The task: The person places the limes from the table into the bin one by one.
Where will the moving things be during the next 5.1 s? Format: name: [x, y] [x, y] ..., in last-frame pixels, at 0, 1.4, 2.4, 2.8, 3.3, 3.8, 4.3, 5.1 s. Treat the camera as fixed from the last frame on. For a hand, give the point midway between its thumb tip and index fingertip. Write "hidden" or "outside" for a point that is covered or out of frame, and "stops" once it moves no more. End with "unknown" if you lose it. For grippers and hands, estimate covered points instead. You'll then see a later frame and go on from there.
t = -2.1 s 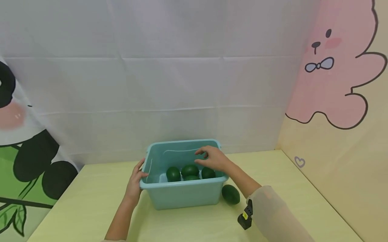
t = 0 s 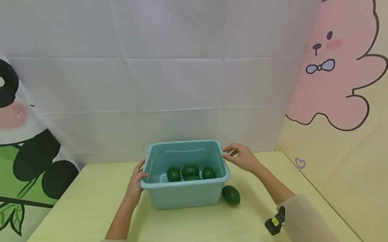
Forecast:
green lime: [231, 195] [231, 195] [230, 195] [230, 195] [233, 194] [240, 185] [247, 175] [243, 162]
right hand: [217, 154] [225, 178] [224, 189] [223, 189] [226, 186] [234, 178] [240, 169] [237, 157]

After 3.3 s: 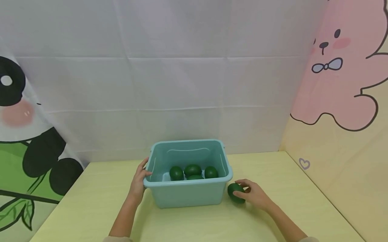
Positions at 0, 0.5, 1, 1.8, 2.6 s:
green lime: [236, 194] [244, 185] [251, 174] [247, 162] [244, 152]
right hand: [229, 186] [237, 178] [243, 169] [241, 157] [236, 147]

